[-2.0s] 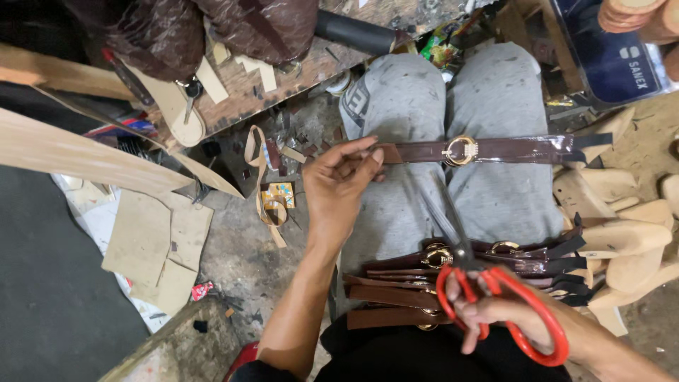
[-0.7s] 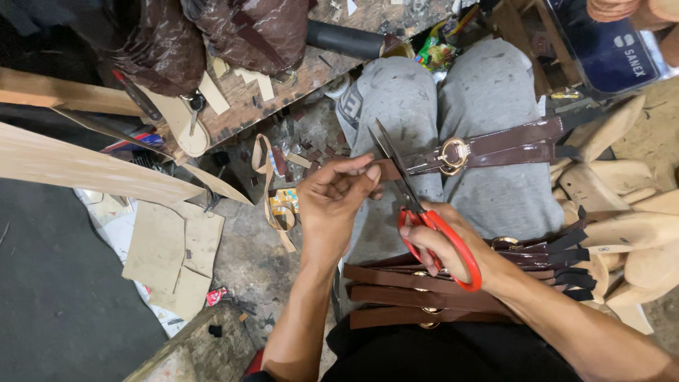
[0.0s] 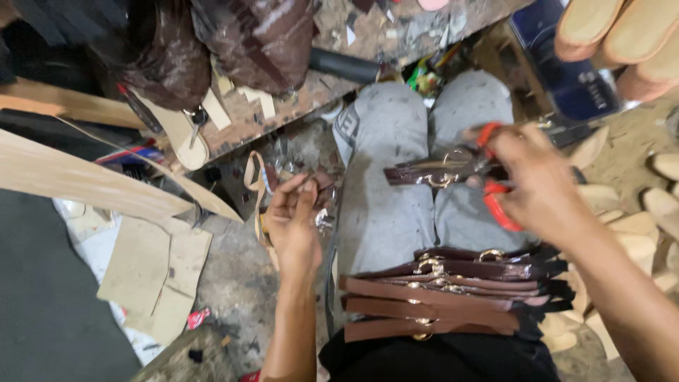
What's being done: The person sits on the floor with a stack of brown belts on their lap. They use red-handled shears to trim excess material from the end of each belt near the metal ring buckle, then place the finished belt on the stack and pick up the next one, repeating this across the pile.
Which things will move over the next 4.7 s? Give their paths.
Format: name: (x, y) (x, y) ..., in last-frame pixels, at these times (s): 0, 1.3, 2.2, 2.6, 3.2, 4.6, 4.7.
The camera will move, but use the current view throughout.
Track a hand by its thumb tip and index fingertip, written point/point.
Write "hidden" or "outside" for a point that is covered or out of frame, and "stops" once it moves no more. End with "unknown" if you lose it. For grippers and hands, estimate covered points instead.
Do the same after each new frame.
red-handled shears: (483, 170) outside (410, 133) (403, 134) (437, 258) (426, 218) (435, 199)
pair of brown ring-buckle straps: hidden hidden hidden hidden (456, 272) (463, 185) (447, 185)
small light brown strap piece: (321, 183) (368, 172) (395, 164) (396, 170) (394, 159) stops
left hand: (307, 187)/(303, 175) (368, 176)/(364, 167) (369, 277)/(366, 250) (371, 296)/(367, 286) (402, 290)/(400, 278) (389, 203)/(381, 177) (382, 190)/(381, 174)
right hand: (481, 184)/(479, 145) outside (405, 151)/(425, 147) (400, 153)/(416, 144) (455, 296)/(450, 252) (466, 209)/(456, 196) (462, 210)/(461, 183)

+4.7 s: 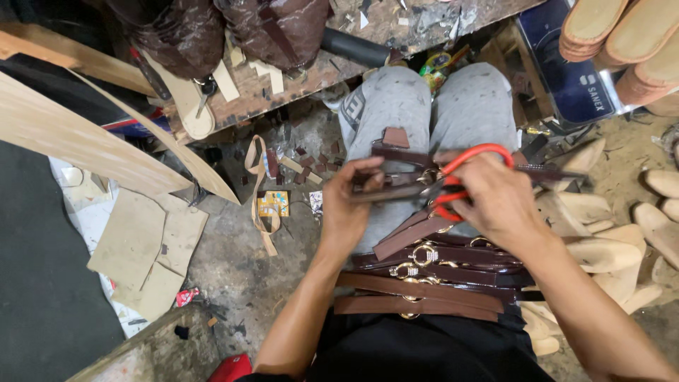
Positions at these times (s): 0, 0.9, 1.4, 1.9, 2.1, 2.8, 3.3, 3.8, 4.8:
red-handled shears: (433, 187) (471, 166) (461, 142) (446, 125) (416, 122) (466, 98) (382, 184) (387, 190) (425, 183)
pair of brown ring-buckle straps: (446, 173) (440, 178) (442, 181) (438, 179) (439, 184) (437, 184) (425, 186) (432, 189) (437, 188)
small light brown strap piece: (396, 137) (396, 137) (396, 137) (396, 137) (396, 137) (424, 126) hidden hidden (364, 189)
left hand: (382, 174)/(382, 159) (361, 174)/(364, 160) (323, 167)/(359, 160) (367, 181)/(364, 164) (369, 186)/(368, 172) (374, 155)/(377, 138) (346, 192)/(354, 187) (362, 194)/(367, 182) (359, 192)/(358, 180)
right hand: (458, 200)/(460, 172) (475, 190)/(483, 160) (474, 174)/(464, 153) (461, 152)/(465, 134) (431, 142)/(441, 118) (441, 142)/(462, 115) (394, 196)/(400, 171) (397, 205)/(393, 176) (416, 208)/(418, 186)

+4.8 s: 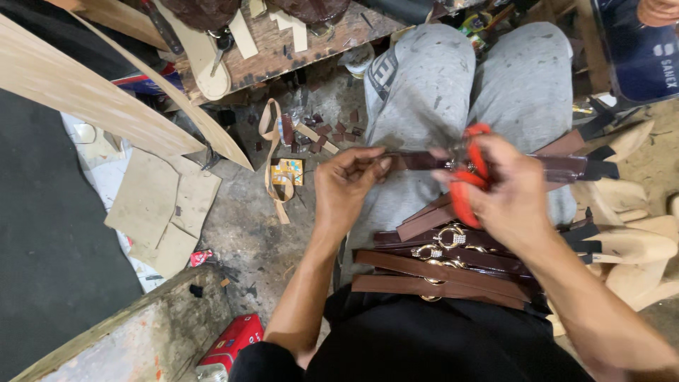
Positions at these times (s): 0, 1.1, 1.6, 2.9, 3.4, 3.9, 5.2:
red-handled shears: (462, 159) (422, 214) (421, 217) (458, 156) outside outside (453, 149)
pair of brown ring-buckle straps: (472, 166) (479, 177) (473, 177) (456, 170) outside hidden hidden
small light brown strap piece: (394, 162) (397, 170) (392, 169) (359, 155) (405, 163) (393, 152) (409, 167)
left hand: (385, 165)/(384, 152) (385, 171)/(382, 160) (378, 169)/(373, 160) (346, 159)/(342, 149) (392, 166)/(391, 158) (383, 155)/(382, 143) (405, 178)/(405, 157)
right hand: (449, 187)/(453, 162) (422, 221)/(419, 255) (415, 223)/(434, 264) (485, 175)/(490, 147) outside outside (420, 165)/(442, 156)

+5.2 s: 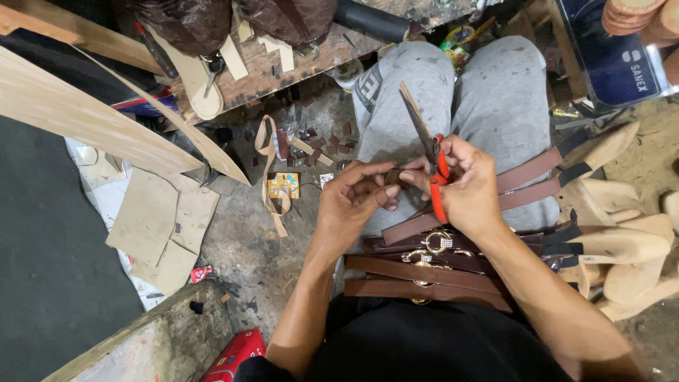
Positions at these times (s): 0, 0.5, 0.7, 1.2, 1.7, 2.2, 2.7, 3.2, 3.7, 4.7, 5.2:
red-handled shears: (436, 159) (550, 152) (606, 148) outside (661, 172) (646, 163) (645, 165) (422, 109) (408, 109) (459, 243) (439, 240)
pair of brown ring-buckle straps: (493, 195) (493, 195) (467, 204) (516, 145) (477, 145) (469, 145) (468, 147) (462, 145) (479, 149) (472, 148) (460, 144)
small light brown strap piece: (395, 177) (478, 148) (520, 142) (661, 170) (575, 154) (559, 151) (558, 153) (401, 146) (395, 148) (394, 154) (384, 152)
left hand: (392, 189)/(391, 168) (316, 191)/(307, 172) (413, 224)/(416, 198) (444, 182)/(489, 140) (407, 165)/(395, 113) (395, 155)/(395, 123) (400, 229)/(400, 204) (365, 137)/(378, 127) (382, 145)/(391, 137) (384, 153)/(386, 144) (372, 152)/(375, 143)
right hand: (406, 175)/(427, 166) (497, 152)/(526, 151) (539, 144)/(570, 148) (673, 183)/outside (591, 157)/(634, 169) (574, 158)/(614, 166) (569, 158)/(609, 159) (414, 141)/(434, 132) (406, 143)/(427, 128) (452, 268)/(457, 284) (434, 260)/(440, 274)

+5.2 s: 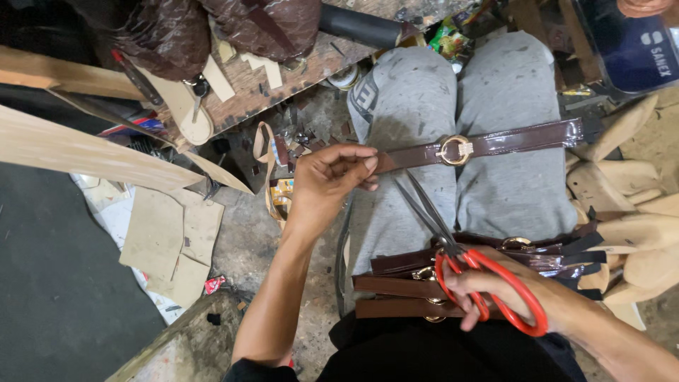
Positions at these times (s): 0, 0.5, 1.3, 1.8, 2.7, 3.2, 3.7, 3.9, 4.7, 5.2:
red-handled shears: (450, 248) (444, 234) (428, 224) (420, 216) (468, 159) outside outside (402, 109) (431, 162) (446, 163)
pair of brown ring-buckle straps: (465, 147) (466, 155) (468, 161) (467, 161) (462, 146) outside hidden hidden hidden hidden
small light brown strap piece: (385, 161) (385, 169) (386, 179) (390, 183) (332, 182) (349, 185) (349, 168) (371, 161) (390, 184) (387, 189)
left hand: (372, 163)/(375, 153) (370, 168)/(374, 158) (373, 177)/(374, 171) (376, 184)/(376, 177) (322, 175)/(325, 167) (338, 183)/(336, 178) (337, 176)/(332, 160) (357, 163)/(356, 146) (391, 199)/(387, 167) (386, 200)/(385, 173)
right hand: (447, 271)/(453, 283) (434, 259)/(447, 268) (417, 245)/(433, 260) (414, 242)/(426, 256) (502, 165)/(493, 137) outside outside (399, 135)/(398, 113) (403, 179)/(424, 169) (408, 200)/(423, 179)

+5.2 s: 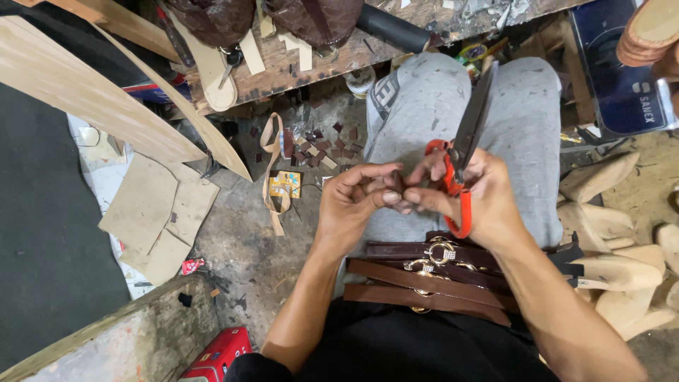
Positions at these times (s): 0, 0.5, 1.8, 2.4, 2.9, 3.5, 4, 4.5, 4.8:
red-handled shears: (456, 164) (465, 167) outside outside outside (627, 167) outside (673, 139) (590, 126)
glossy brown ring-buckle strap: hidden hidden (494, 155) (480, 144) (480, 144) (474, 140) (471, 145) (468, 136) (470, 144)
glossy brown ring-buckle strap: hidden hidden hidden (523, 207) (480, 151) (474, 152) (472, 155) (468, 141) (471, 149)
small light brown strap piece: (397, 183) (427, 162) (636, 199) (624, 204) (603, 191) (558, 172) (613, 149) (592, 126) (522, 148)
left hand: (393, 194)/(397, 168) (354, 184)/(354, 161) (481, 169)/(499, 136) (457, 214)/(465, 207) (418, 144)/(418, 127) (395, 161)/(396, 134) (389, 158)/(391, 147) stops
right hand: (415, 194)/(432, 177) (443, 175)/(463, 167) (666, 226)/outside (650, 232)/outside (621, 209)/(663, 217) (576, 178)/(600, 180) (634, 160)/(671, 169) (609, 139)/(644, 139) (539, 146)/(569, 139)

